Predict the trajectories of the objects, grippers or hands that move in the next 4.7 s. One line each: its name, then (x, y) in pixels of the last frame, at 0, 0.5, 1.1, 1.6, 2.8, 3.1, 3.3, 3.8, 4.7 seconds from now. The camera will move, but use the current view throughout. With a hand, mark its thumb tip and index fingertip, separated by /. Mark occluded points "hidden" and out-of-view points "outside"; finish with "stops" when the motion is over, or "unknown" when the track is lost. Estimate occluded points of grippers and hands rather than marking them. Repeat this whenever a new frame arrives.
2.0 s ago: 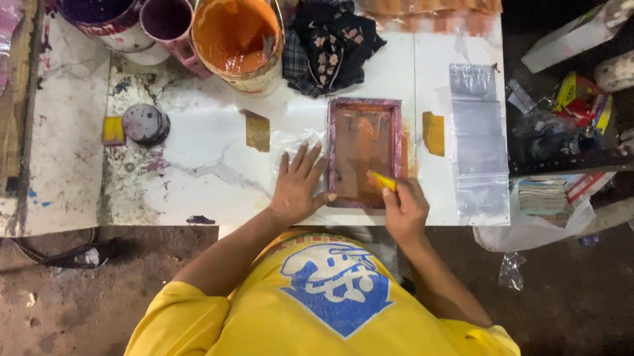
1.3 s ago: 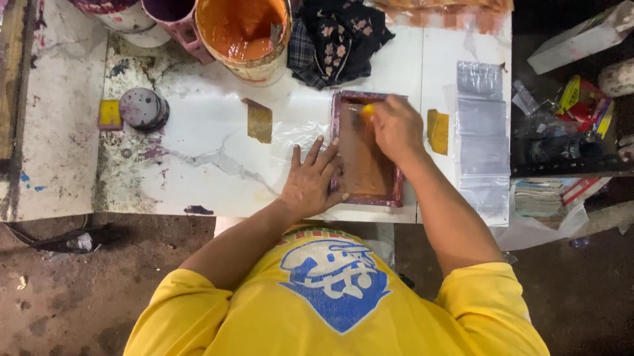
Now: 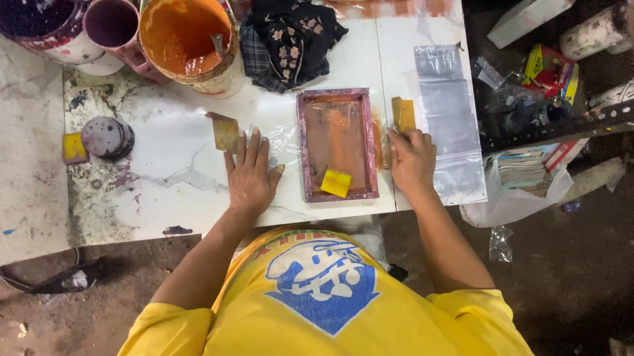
yellow squeegee: (336, 183) (336, 183) (332, 180) (334, 180) (337, 185) (336, 179) (332, 171) (338, 100) (331, 100)
left hand: (280, 165)/(266, 142) (269, 167)/(258, 143) (323, 206)/(307, 157) (320, 190)/(315, 159) (320, 197)/(306, 152) (321, 199)/(308, 152) (323, 204)/(307, 153) (323, 203)/(306, 155) (327, 201)/(308, 153)
right hand: (393, 146)/(389, 135) (397, 157)/(395, 153) (333, 195)/(336, 184) (345, 185)/(343, 176) (340, 199)/(342, 191) (346, 188)/(346, 183) (340, 177)/(340, 172) (344, 105)/(347, 102) (344, 102)/(345, 109)

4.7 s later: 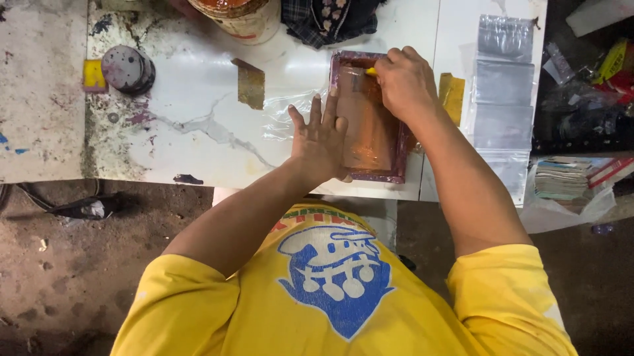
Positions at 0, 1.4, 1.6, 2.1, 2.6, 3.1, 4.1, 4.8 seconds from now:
yellow squeegee: (372, 71) (380, 98) (368, 87) (370, 87) (365, 65) (354, 138) (371, 80) (375, 94)
right hand: (387, 75)/(387, 83) (385, 108)/(392, 104) (371, 94)/(377, 92) (375, 92)/(377, 90) (375, 64)/(370, 64) (361, 138)/(367, 144) (377, 85)/(383, 86) (377, 97)/(387, 100)

